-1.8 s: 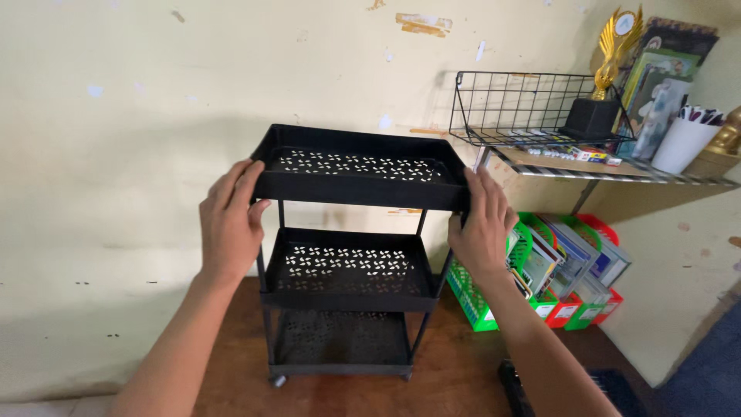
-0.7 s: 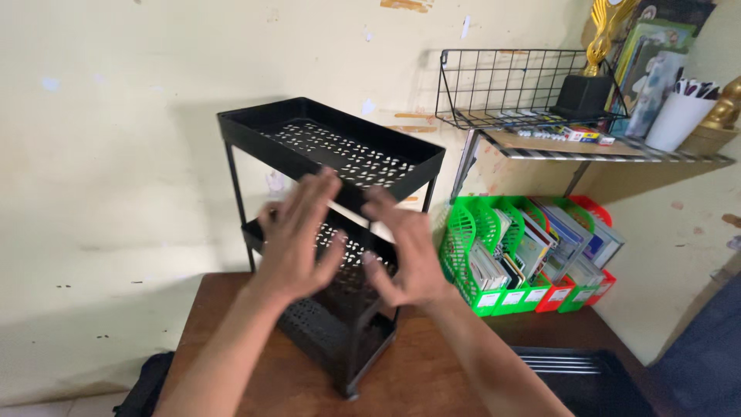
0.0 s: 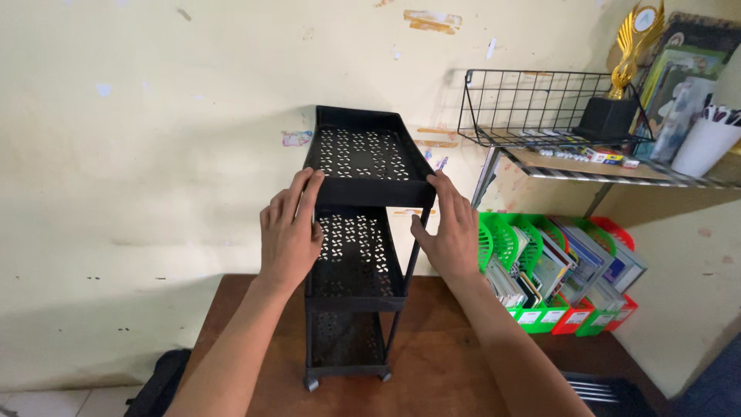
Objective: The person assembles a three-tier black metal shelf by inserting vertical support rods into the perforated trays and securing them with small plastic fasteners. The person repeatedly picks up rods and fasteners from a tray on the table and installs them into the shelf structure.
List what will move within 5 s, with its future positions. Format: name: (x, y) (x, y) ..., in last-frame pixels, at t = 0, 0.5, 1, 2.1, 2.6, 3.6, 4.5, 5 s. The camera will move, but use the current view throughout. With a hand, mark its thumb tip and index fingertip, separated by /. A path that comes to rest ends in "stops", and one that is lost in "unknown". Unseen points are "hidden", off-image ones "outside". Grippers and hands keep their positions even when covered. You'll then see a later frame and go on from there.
black three-tier shelf cart: (357, 249) (337, 248) (333, 251) (313, 255) stops
left hand: (313, 222)/(318, 169) (270, 201)/(259, 152) (291, 192)/(260, 169) (303, 341)/(294, 295) (371, 408)/(376, 363) outside/(568, 400) outside/(519, 392) (549, 413)/(521, 389)
right hand: (415, 221)/(433, 175) (351, 272)/(360, 193) (419, 214)/(439, 160) (396, 328)/(397, 296) (441, 413)/(450, 375) outside/(618, 416) outside/(632, 396) outside/(625, 399)

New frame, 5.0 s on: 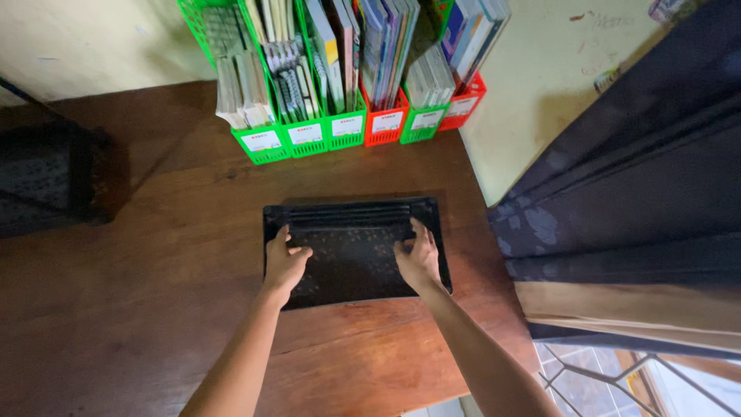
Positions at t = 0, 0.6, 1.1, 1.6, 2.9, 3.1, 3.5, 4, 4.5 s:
black support rod: (351, 225) (332, 184) (276, 152) (178, 141) outside outside outside outside outside
left hand: (308, 250)/(289, 224) (276, 227)/(235, 182) (195, 214)/(134, 149) (93, 211)/(25, 149) outside outside outside outside outside
right hand: (401, 245)/(415, 219) (404, 215)/(425, 180) (374, 194)/(402, 148) (298, 181)/(324, 130) outside outside outside outside outside

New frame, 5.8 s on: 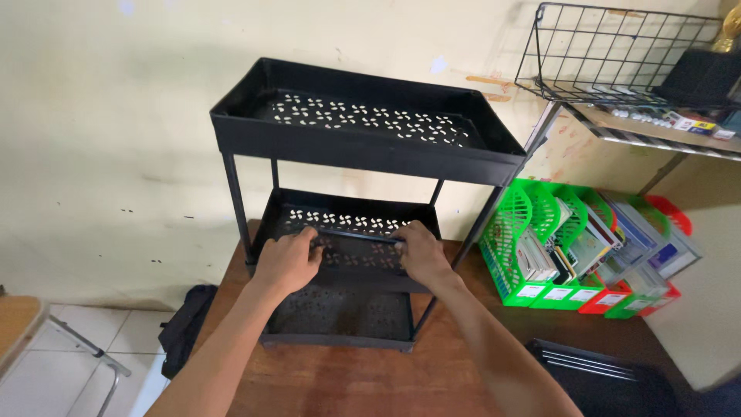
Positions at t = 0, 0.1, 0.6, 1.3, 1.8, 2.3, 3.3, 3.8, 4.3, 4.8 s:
black support rod: (357, 235) (353, 242) (346, 222) (350, 215) hidden hidden hidden hidden hidden hidden
left hand: (316, 249)/(309, 237) (313, 249)/(308, 234) (311, 253)/(312, 221) (318, 247)/(312, 211) (347, 265)/(340, 225) (401, 337)/(407, 291) (582, 398)/(594, 353) outside/(601, 375) (550, 395)/(531, 359) (541, 389)/(522, 358)
right hand: (398, 244)/(393, 237) (394, 245)/(391, 240) (397, 242)/(390, 225) (386, 237)/(387, 218) (379, 252)/(383, 230) (422, 309)/(422, 281) (630, 394)/(644, 368) outside/(667, 401) (632, 408)/(636, 392) (617, 408)/(634, 385)

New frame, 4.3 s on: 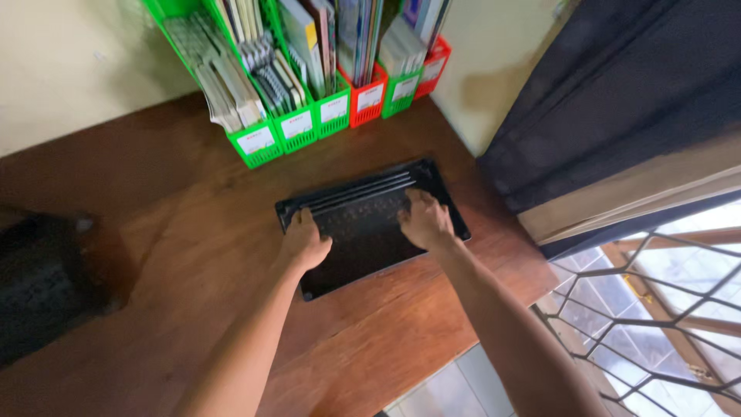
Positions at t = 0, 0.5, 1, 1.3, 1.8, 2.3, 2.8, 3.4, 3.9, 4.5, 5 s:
black support rod: (362, 198) (355, 206) (352, 195) (357, 180) (373, 181) (297, 165) (263, 135) (100, 150) outside outside outside
left hand: (327, 237)/(302, 207) (320, 233)/(295, 209) (308, 203)/(299, 184) (323, 177)/(315, 157) (383, 200)/(384, 167) (227, 148)/(204, 115) (221, 202)/(235, 199) outside outside outside outside
right hand: (402, 212)/(409, 191) (397, 214)/(414, 180) (408, 204)/(414, 187) (397, 201)/(401, 189) (349, 216)/(348, 205) (371, 200)/(373, 186) (230, 178)/(227, 151) (170, 213)/(167, 179) (113, 204)/(111, 178) outside outside

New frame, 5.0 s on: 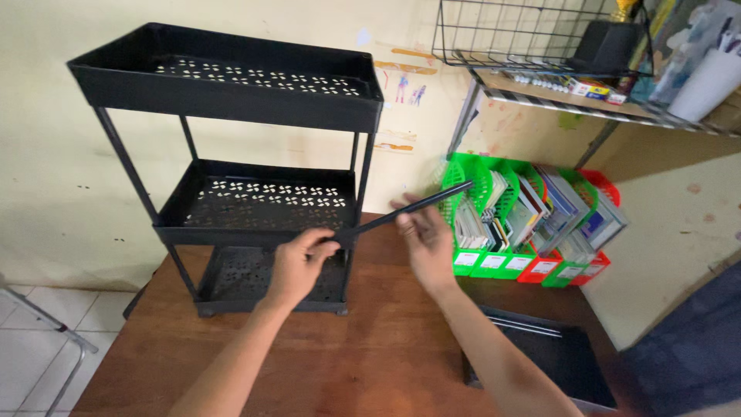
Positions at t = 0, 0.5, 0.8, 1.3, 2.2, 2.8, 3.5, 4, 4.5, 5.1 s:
black support rod: (401, 212) (288, 207) (276, 206) (273, 202) (281, 194) (284, 186) hidden hidden hidden hidden
left hand: (336, 244)/(335, 235) (287, 229)/(267, 203) (229, 222)/(214, 194) (230, 203)/(231, 187) (240, 225)/(250, 196) (247, 225)/(242, 189) (288, 230)/(287, 204) (353, 268)/(353, 233) (460, 305)/(469, 273) (499, 361)/(497, 330)
right hand: (401, 218)/(407, 197) (343, 230)/(334, 207) (336, 226)/(325, 204) (317, 215)/(307, 203) (309, 213)/(319, 203) (305, 213)/(320, 193) (303, 218)/(305, 199) (362, 255)/(360, 232) (474, 294)/(476, 272) (539, 362)/(545, 343)

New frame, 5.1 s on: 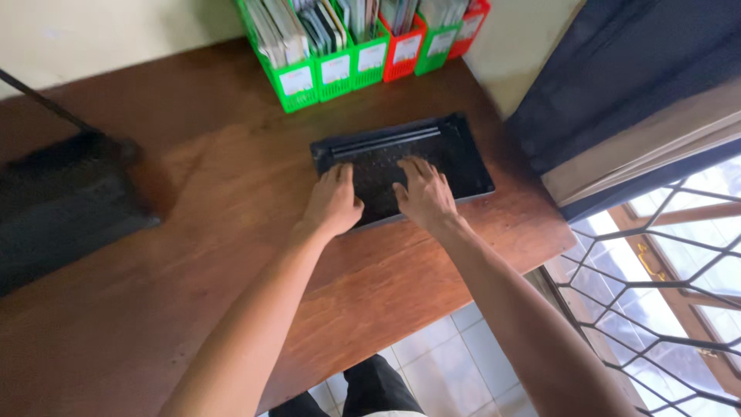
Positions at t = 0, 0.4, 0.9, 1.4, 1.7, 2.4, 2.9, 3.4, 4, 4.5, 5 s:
black support rod: (386, 144) (386, 144) (392, 143) (395, 142) (403, 139) (474, 77) (423, 29) (395, 101) (364, 98) (316, 29) (214, 107)
left hand: (356, 200)/(348, 166) (363, 194)/(342, 157) (365, 182)/(335, 153) (357, 172)/(336, 143) (356, 150)/(352, 138) (389, 132)/(388, 135) (413, 90)/(367, 26) (347, 105)/(347, 95) (290, 141)/(301, 119) (289, 140)/(281, 126) (162, 168)/(134, 100)
right hand: (397, 186)/(402, 160) (428, 173)/(438, 145) (426, 163)/(443, 125) (441, 153)/(450, 125) (452, 143)/(453, 130) (504, 58)/(510, 39) (463, 89)/(467, 63) (452, 111)/(440, 92) (412, 93)/(437, 44) (288, 112)/(286, 108) (285, 112)/(276, 94)

